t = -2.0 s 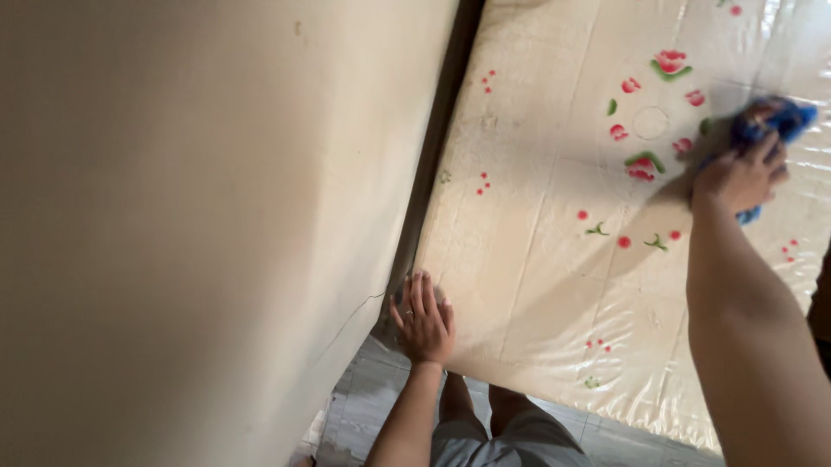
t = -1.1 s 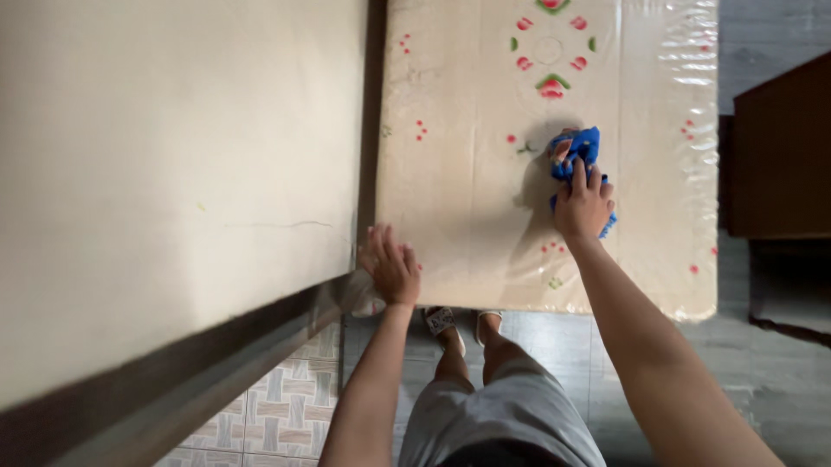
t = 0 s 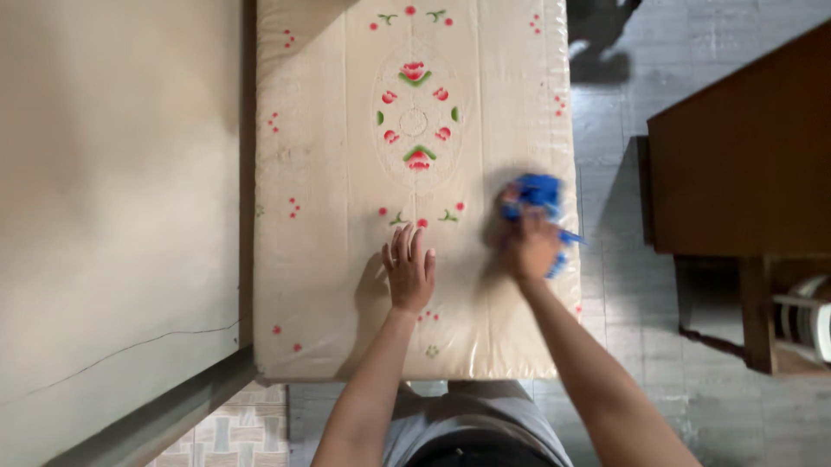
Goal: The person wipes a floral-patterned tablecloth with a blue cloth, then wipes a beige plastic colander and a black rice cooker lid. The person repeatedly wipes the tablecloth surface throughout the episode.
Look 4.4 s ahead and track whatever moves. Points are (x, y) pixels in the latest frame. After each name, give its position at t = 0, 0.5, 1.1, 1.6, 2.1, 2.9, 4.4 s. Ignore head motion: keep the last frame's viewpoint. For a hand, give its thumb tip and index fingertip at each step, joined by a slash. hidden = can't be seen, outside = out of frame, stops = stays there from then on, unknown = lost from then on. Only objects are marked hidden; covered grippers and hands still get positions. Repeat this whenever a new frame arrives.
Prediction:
blue cloth: (536, 211) (503, 132) (432, 156) (463, 154) (664, 179) (696, 374) (796, 361)
left hand: (432, 254)/(419, 230) (427, 246)/(412, 218) (427, 244)/(413, 218) (426, 242)/(413, 216) (423, 241)/(412, 219) (694, 342)/(758, 337) (736, 333)/(762, 319)
right hand: (513, 233)/(525, 205) (505, 156)/(499, 135) (439, 172)/(426, 165) (478, 175)/(476, 150) (698, 166)/(700, 169) (720, 370)/(721, 351) outside

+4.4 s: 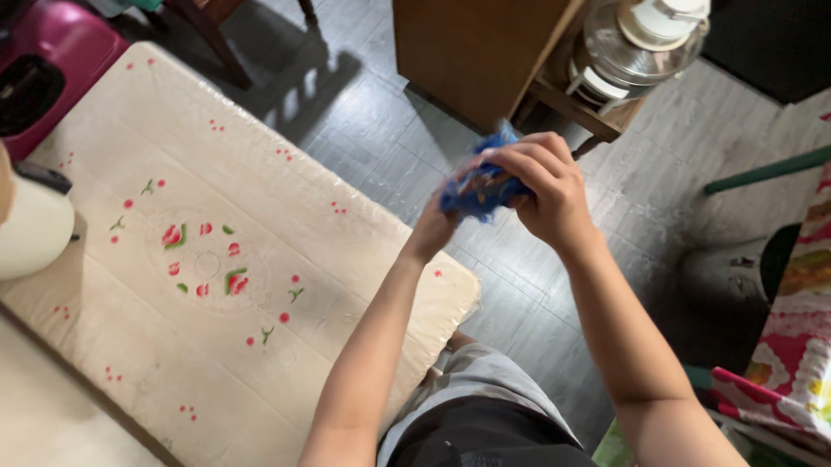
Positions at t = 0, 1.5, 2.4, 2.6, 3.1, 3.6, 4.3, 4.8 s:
blue cloth: (486, 182) (323, 301) (369, 370) (311, 270) (257, 368) (238, 309) (297, 395) (421, 259)
left hand: (467, 191)/(474, 165) (282, 398)/(260, 399) (285, 389)/(266, 387) (279, 397)/(256, 397) (303, 390)/(287, 392) (297, 391)/(278, 391) (247, 460)/(231, 462) outside/(251, 465)
right hand: (508, 186)/(493, 153) (336, 332)/(310, 304) (394, 388)/(366, 390) (327, 288)/(301, 268) (287, 379)/(248, 384) (259, 335)/(227, 305) (312, 414)/(293, 396) (405, 293)/(410, 251)

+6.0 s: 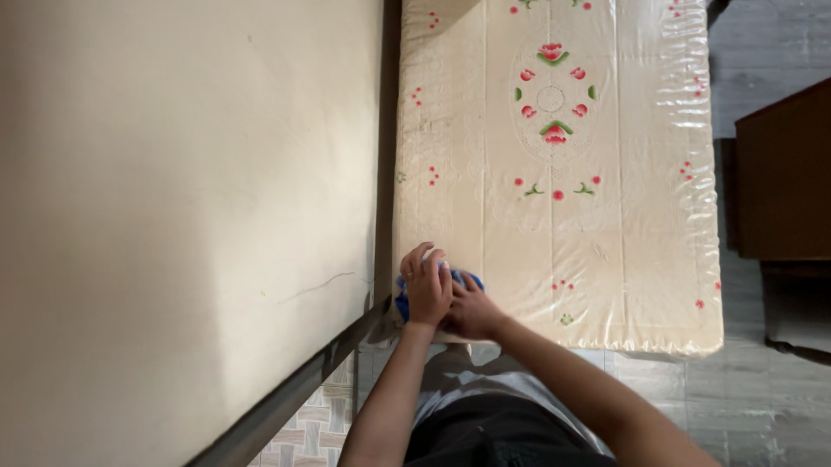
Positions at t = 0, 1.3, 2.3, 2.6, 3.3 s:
blue cloth: (443, 292) (438, 73) (511, 70) (462, 179) (479, 202)
left hand: (444, 264)/(441, 252) (452, 244)/(438, 225) (449, 243)/(434, 223) (446, 242)/(431, 225) (438, 239)/(430, 226)
right hand: (445, 324)/(434, 307) (450, 91)/(440, 66) (509, 91)/(518, 70) (460, 214)/(461, 185) (477, 229)/(477, 205)

